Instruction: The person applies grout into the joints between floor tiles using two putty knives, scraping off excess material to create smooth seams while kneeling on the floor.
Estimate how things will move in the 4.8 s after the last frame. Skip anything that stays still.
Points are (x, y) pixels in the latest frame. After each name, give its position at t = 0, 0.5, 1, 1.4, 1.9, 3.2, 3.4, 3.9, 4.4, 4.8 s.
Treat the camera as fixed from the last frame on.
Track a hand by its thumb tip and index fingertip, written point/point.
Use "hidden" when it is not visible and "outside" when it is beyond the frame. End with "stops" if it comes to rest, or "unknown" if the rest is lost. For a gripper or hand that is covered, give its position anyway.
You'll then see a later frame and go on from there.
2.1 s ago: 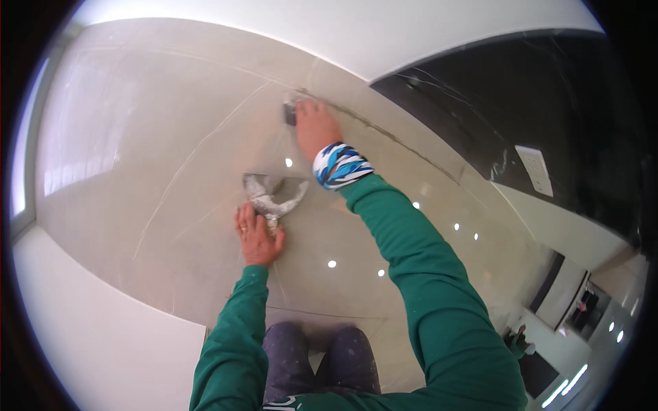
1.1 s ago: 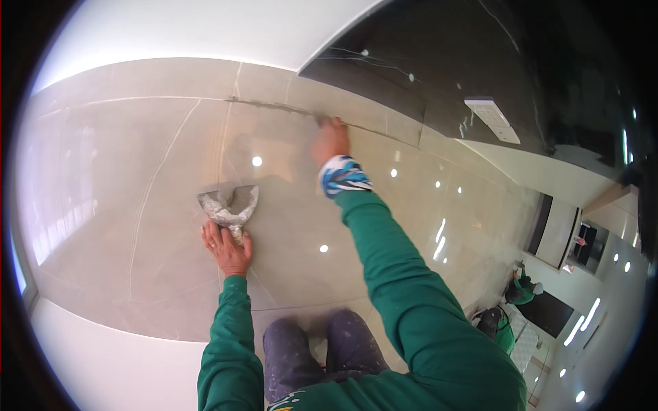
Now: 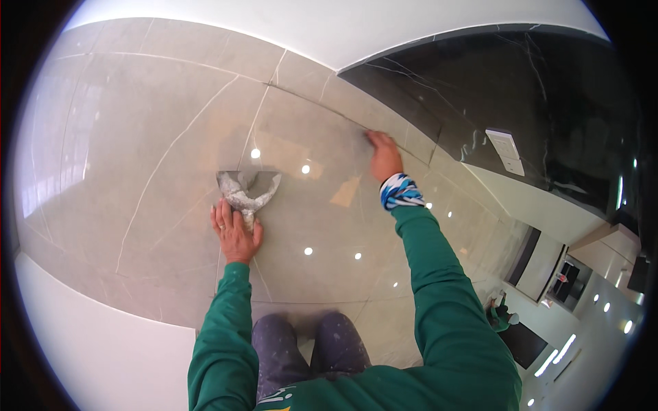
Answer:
wide putty knife with handle: (248, 193) (251, 191) (254, 188) (248, 185) (236, 177) (383, 399) (380, 397) (375, 403) (375, 349) (327, 195)
small flat metal scraper: (369, 136) (314, 94) (276, 100) (331, 131) (354, 310) (406, 379) (398, 397) (400, 403) (412, 370) (421, 263)
left hand: (254, 221)/(240, 213) (257, 220)/(242, 212) (258, 218)/(243, 210) (253, 215)/(239, 205) (243, 205)/(231, 198) outside/(363, 407) (347, 405)/(365, 408) outside/(351, 405) (354, 371)/(351, 354) (320, 242)/(316, 235)
right hand: (378, 149)/(368, 133) (319, 105)/(311, 92) (290, 107)/(283, 99) (344, 141)/(333, 129) (359, 313)/(354, 309) (405, 382)/(406, 376) (405, 396)/(400, 395) (397, 397)/(408, 410) (419, 370)/(414, 373) (426, 281)/(424, 268)

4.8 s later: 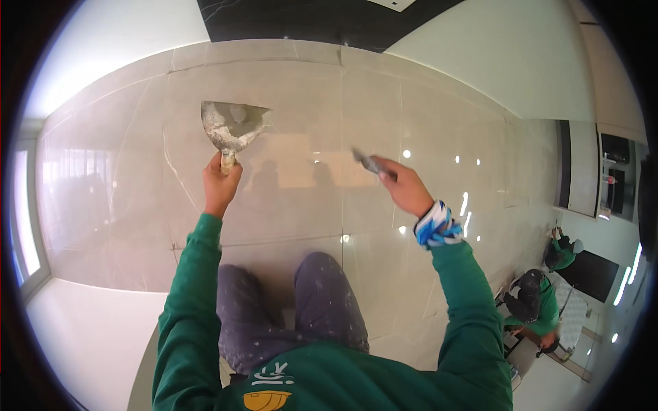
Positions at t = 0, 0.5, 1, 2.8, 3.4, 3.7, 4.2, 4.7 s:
wide putty knife with handle: (232, 127) (248, 140) (251, 145) (253, 212) (339, 339) (328, 353) (309, 338) (296, 345)
small flat metal scraper: (367, 161) (347, 73) (333, 78) (361, 272) (376, 309) (354, 346) (395, 336) (359, 323)
left hand: (245, 173)/(241, 168) (246, 165)/(237, 151) (245, 168)/(237, 157) (242, 232)/(244, 220) (304, 363)/(309, 360) (289, 359)/(302, 361) (274, 355)/(283, 349) (283, 365)/(283, 356)
right hand: (386, 182)/(375, 167) (354, 80)/(343, 71) (349, 86)/(336, 74) (356, 285)/(354, 273) (386, 319)/(378, 308) (361, 348)/(345, 339) (382, 343)/(389, 332) (368, 334)/(354, 317)

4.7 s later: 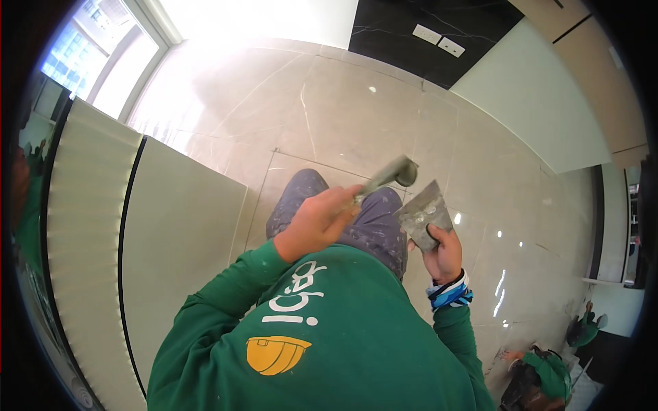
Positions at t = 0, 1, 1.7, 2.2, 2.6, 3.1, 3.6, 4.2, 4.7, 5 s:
wide putty knife with handle: (387, 177) (384, 186) (376, 161) (325, 119) (330, 134) (327, 142) stops
small flat metal scraper: (425, 215) (438, 199) (412, 189) (435, 151) (435, 122) (428, 115) (434, 119) (431, 123) (423, 126) (422, 123)
left hand: (359, 213)/(367, 196) (347, 198)/(360, 203) (350, 176)/(355, 169) (327, 141)/(323, 140) (321, 152)/(313, 141) (323, 154)/(317, 143) unknown
right hand: (431, 227)/(422, 209) (442, 220)/(439, 190) (432, 200)/(415, 183) (435, 157)/(433, 160) (428, 122)/(429, 131) (427, 119)/(428, 121) (427, 122)/(431, 123) (430, 129)/(431, 131) (421, 130)/(424, 131) (418, 127)/(421, 129)

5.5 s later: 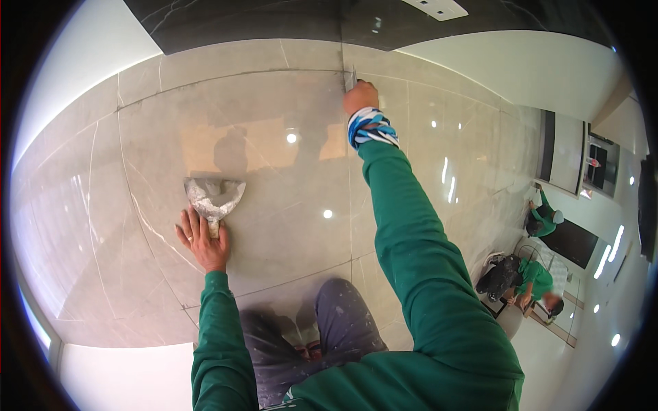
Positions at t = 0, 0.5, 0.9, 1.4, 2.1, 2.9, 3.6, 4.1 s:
small flat metal scraper: (353, 79) (353, 72) (332, 75) (345, 88) (359, 84) (355, 120) (342, 103) (355, 130)
right hand: (345, 93)/(349, 90) (358, 83)/(362, 78) (357, 71)/(337, 68) (369, 87)/(349, 82) (359, 95)/(364, 92) (356, 132)/(358, 132) (336, 123)/(341, 118) (357, 142)/(360, 139)

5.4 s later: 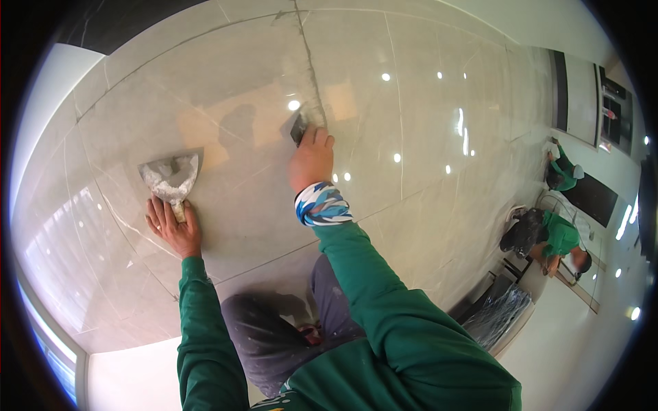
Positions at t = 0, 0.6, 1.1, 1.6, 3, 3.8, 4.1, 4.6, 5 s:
wide putty knife with handle: (171, 180) (174, 173) (175, 168) (247, 148) (182, 180) stops
small flat metal scraper: (298, 127) (318, 154) (313, 179) (322, 192) (331, 38) (320, 68) (356, 38) (332, 84) (313, 80)
left hand: (185, 202)/(167, 193) (185, 198)/(167, 190) (188, 195)/(170, 186) (246, 185)/(233, 171) (188, 207)/(171, 201) stops
right hand: (311, 146)/(322, 123) (318, 167)/(317, 161) (317, 182)/(310, 183) (333, 198)/(324, 193) (346, 47)/(340, 42) (314, 81)/(320, 80) (350, 51)/(356, 52) (338, 94)/(332, 81) (325, 98)/(319, 81)

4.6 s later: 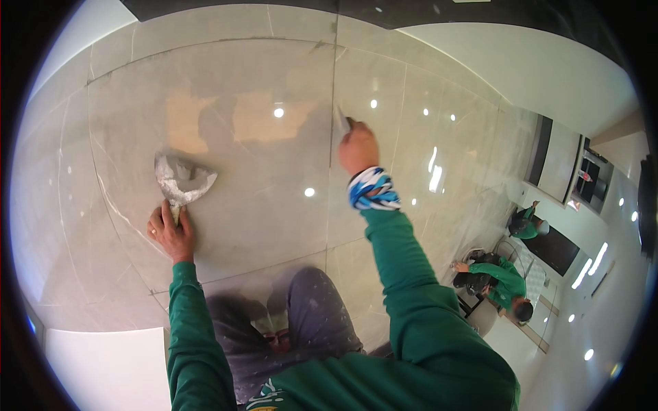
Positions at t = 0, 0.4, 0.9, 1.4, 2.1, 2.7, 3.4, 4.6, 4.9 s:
small flat metal scraper: (343, 122) (327, 112) (349, 114) (347, 134) (327, 142) (351, 142) (326, 109) (321, 142) (337, 203)
right hand: (346, 133)/(344, 119) (333, 132)/(331, 115) (345, 131)/(346, 124) (340, 156)/(342, 144) (322, 155)/(326, 140) (347, 158)/(348, 145) (354, 109)/(330, 103) (342, 155)/(331, 138) (344, 219)/(339, 208)

